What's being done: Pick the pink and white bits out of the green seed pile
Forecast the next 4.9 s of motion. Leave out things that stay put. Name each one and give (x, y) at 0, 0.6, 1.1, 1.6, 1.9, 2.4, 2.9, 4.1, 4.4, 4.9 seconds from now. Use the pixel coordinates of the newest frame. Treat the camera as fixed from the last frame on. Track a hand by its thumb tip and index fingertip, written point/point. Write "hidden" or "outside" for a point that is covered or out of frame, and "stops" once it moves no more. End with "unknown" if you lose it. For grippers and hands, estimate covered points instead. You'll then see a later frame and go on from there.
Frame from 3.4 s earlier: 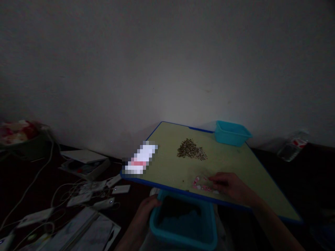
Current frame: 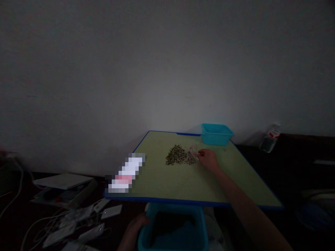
clear plastic scraper with pink and white pattern: (195, 153) (191, 156) (187, 156) (184, 158) (183, 159) (181, 162) (179, 163) (175, 166) stops
right hand: (199, 155)/(198, 153) (196, 157)/(195, 155) (195, 158)/(192, 156) (193, 159)/(190, 156) (192, 161)/(189, 158) (191, 163)/(188, 161) (188, 164)/(185, 162) (184, 167)/(180, 164) stops

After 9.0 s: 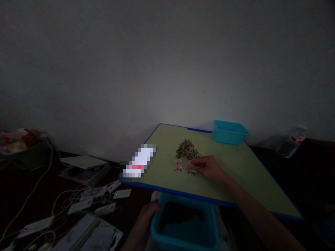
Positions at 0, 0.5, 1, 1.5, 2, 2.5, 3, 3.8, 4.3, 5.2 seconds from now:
clear plastic scraper with pink and white pattern: (184, 165) (183, 165) (183, 167) (183, 173) (187, 177) (197, 183) (195, 186) (216, 175) (205, 189) (184, 179)
blue plastic tub with dark seeds: (185, 221) (184, 221) (179, 220) (178, 219) (178, 219) (181, 219) (183, 220) (183, 219) (185, 221) hidden
right hand: (195, 168)/(191, 164) (195, 169)/(191, 166) (193, 170)/(188, 167) (195, 174)/(190, 172) (199, 178)/(194, 176) (209, 186)/(204, 183) (208, 189)/(203, 188) (229, 180)/(224, 176) (218, 193)/(212, 191) (195, 181)/(190, 179)

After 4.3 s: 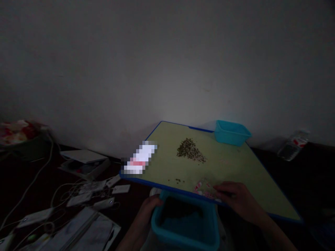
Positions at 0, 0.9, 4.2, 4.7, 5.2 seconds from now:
clear plastic scraper with pink and white pattern: (206, 188) (185, 177) (216, 166) stops
blue plastic tub with dark seeds: (185, 219) hidden hidden (180, 214) (181, 215)
right hand: (219, 193)/(213, 190) (197, 180)/(192, 178) (227, 172)/(222, 168) stops

